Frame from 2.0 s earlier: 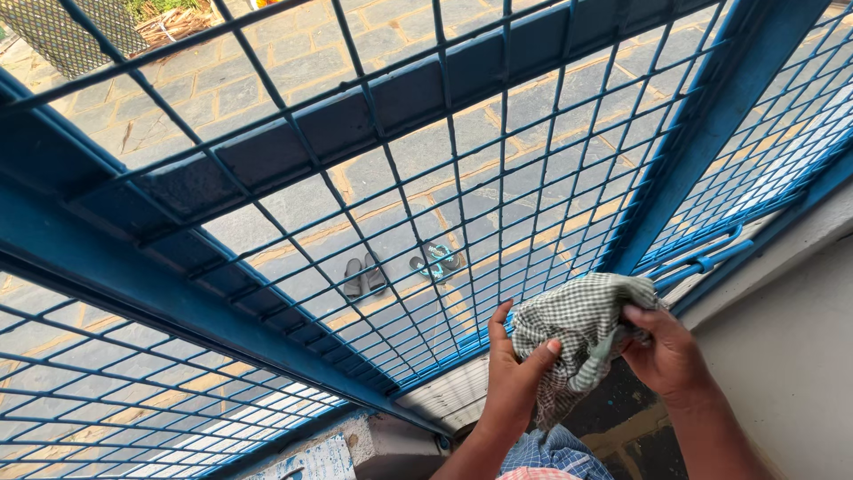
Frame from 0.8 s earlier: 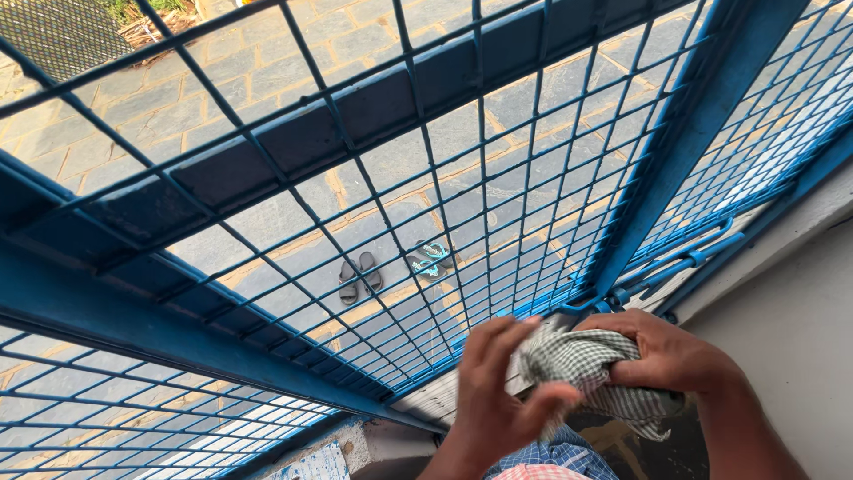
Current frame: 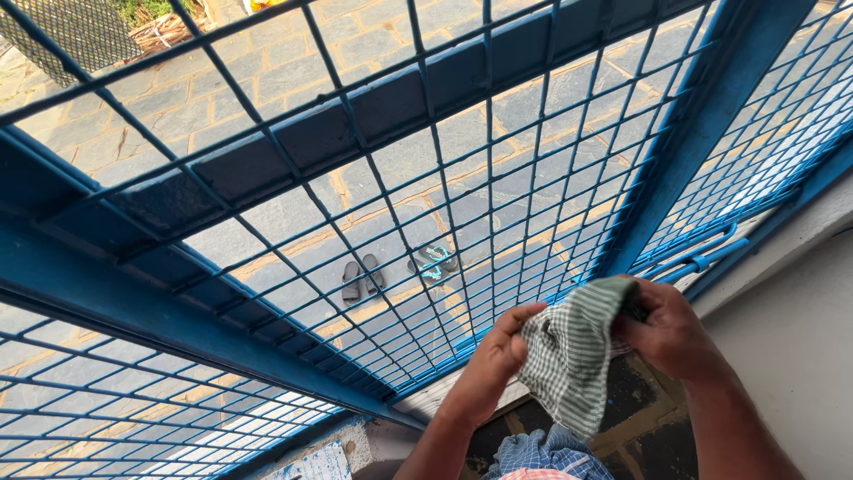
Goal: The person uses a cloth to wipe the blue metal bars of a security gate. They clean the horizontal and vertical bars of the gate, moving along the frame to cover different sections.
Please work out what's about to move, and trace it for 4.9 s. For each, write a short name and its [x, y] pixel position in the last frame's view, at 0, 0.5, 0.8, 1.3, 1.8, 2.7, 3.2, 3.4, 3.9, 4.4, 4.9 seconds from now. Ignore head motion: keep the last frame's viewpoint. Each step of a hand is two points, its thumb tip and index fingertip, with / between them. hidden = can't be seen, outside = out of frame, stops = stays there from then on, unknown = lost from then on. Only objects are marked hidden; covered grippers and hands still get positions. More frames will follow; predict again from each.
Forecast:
green and white checkered cloth: [573, 347] [574, 320] [561, 329] [575, 341] [586, 349] [546, 323] [580, 338] [573, 346] [553, 339] [549, 346] [640, 246]
left hand: [528, 340]/[541, 308] [539, 347]/[546, 331] [510, 332]/[532, 326] [506, 358]/[510, 349] [552, 376]/[546, 324] [534, 326]/[529, 285] [566, 364]/[543, 305] [557, 354]/[558, 323] [541, 340]/[548, 319] [532, 345]/[535, 330] [485, 332]/[476, 312]
right hand: [607, 318]/[592, 301] [624, 320]/[587, 282] [596, 326]/[582, 298] [648, 340]/[643, 347] [635, 356]/[632, 364] [558, 375]/[550, 322] [590, 357]/[587, 312] [580, 364]/[573, 348] [547, 368]/[551, 329] [544, 370]/[538, 337] [624, 250]/[645, 244]

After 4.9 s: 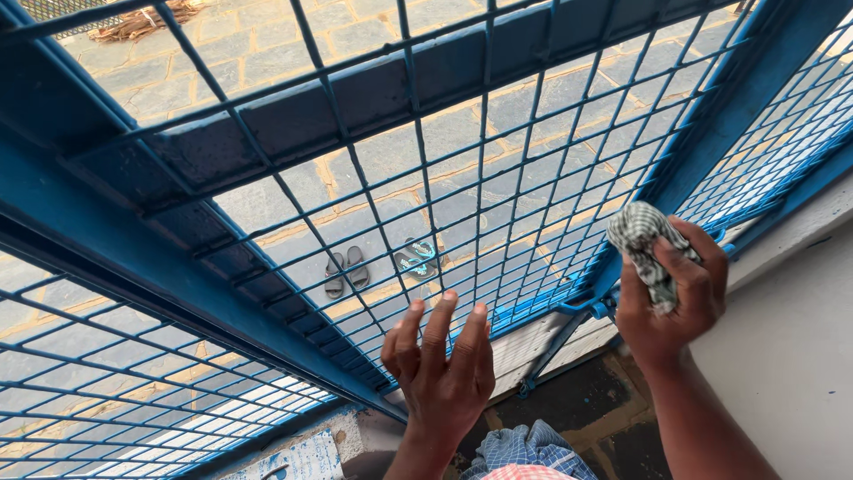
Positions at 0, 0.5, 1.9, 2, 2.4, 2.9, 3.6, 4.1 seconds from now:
green and white checkered cloth: [646, 247] [596, 241] [628, 257] [618, 259] [628, 261] [612, 244] [612, 248] [641, 248]
left hand: [487, 329]/[481, 308] [485, 308]/[472, 280] [494, 305]/[468, 287] [494, 304]/[467, 287] [492, 303]/[468, 284] [484, 305]/[465, 283] [474, 297]/[469, 279] [475, 304]/[474, 284]
right hand: [629, 251]/[653, 245] [581, 245]/[597, 243] [613, 270]/[624, 265] [607, 273]/[616, 270] [616, 268]/[627, 269] [594, 260]/[611, 251] [589, 262]/[615, 255] [627, 257]/[654, 252]

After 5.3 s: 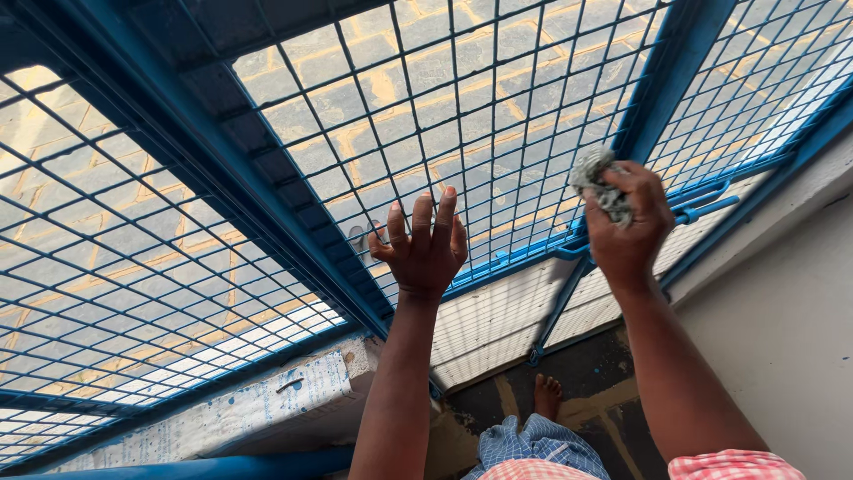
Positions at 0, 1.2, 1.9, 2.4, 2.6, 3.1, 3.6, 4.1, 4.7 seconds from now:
green and white checkered cloth: [600, 181] [568, 208] [553, 229] [552, 249] [561, 247] [563, 215] [540, 244] [569, 224] [549, 238]
right hand: [586, 191]/[604, 178] [563, 223]/[567, 202] [551, 244]/[555, 224] [549, 265]/[552, 244] [555, 257]/[566, 236] [555, 228]/[562, 195] [538, 260]/[537, 229] [561, 235]/[573, 209] [551, 249]/[548, 222]

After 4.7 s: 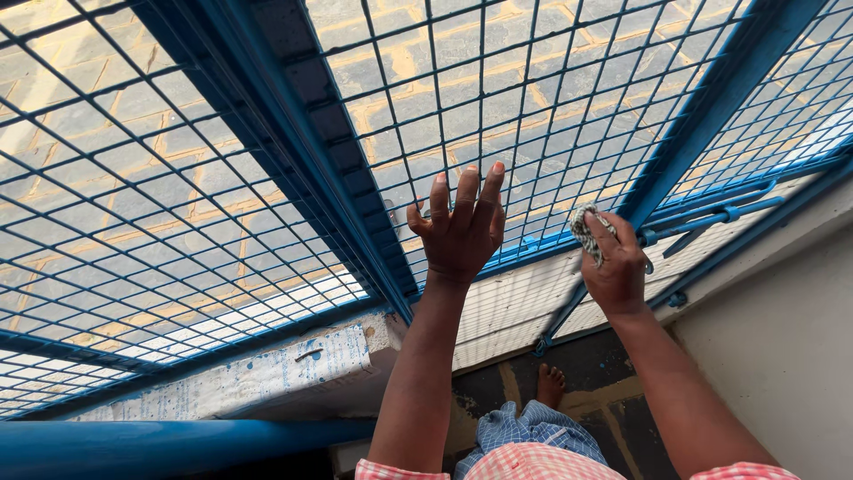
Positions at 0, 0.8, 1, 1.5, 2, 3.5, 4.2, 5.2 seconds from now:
green and white checkered cloth: [586, 229] [616, 235] [618, 233] [622, 242] [604, 245] [576, 250] [556, 258] [457, 300]
left hand: [492, 190]/[497, 166] [493, 189]/[501, 164] [494, 189]/[502, 164] [492, 191]/[501, 166] [493, 191]/[497, 166] [493, 192]/[497, 167] [498, 193]/[500, 167] [447, 337]/[444, 322]
right hand: [587, 241]/[588, 213] [605, 240]/[625, 221] [605, 232]/[628, 217] [611, 242]/[632, 229] [597, 239]/[607, 229] [565, 251]/[581, 237] [550, 256]/[561, 241] [468, 312]/[457, 295]

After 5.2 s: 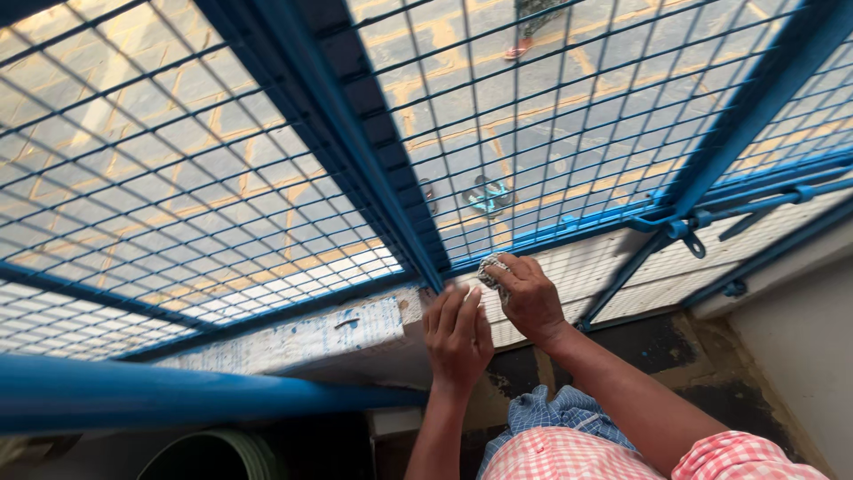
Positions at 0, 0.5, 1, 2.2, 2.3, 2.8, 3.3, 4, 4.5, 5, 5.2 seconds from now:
green and white checkered cloth: [492, 272] [454, 277] [472, 274] [661, 213] [663, 206] [671, 206] [697, 205] [698, 207] [707, 196] [689, 195] [684, 197]
left hand: [481, 306]/[479, 290] [438, 311]/[431, 295] [449, 297]/[432, 278] [597, 270]/[587, 228] [600, 267]/[589, 226] [605, 246]/[589, 221] [615, 251]/[593, 222] [730, 220]/[683, 196] [712, 218]/[708, 179] [678, 213]/[689, 183] [685, 211]/[686, 188]
right hand: [502, 284]/[491, 266] [466, 292]/[451, 275] [485, 290]/[471, 263] [679, 226]/[661, 199] [683, 222]/[663, 196] [690, 224]/[671, 201] [699, 216]/[688, 189] [796, 235]/[725, 204] [729, 215]/[745, 178] [712, 238]/[723, 186] [710, 240]/[717, 186]

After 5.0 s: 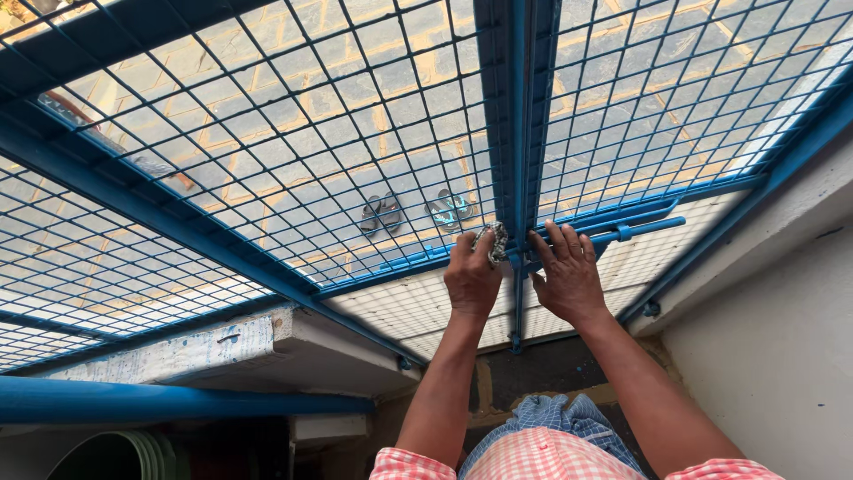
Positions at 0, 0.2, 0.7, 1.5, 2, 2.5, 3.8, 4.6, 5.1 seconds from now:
green and white checkered cloth: [494, 243] [494, 244] [475, 260] [468, 247] [439, 270] [471, 247] [406, 280] [406, 273] [317, 295]
left hand: [490, 257]/[490, 232] [497, 255]/[493, 236] [475, 260]/[476, 250] [466, 255]/[465, 243] [436, 275]/[434, 265] [479, 258]/[477, 247] [406, 282]/[403, 259] [401, 279]/[399, 262] [322, 307]/[310, 291]

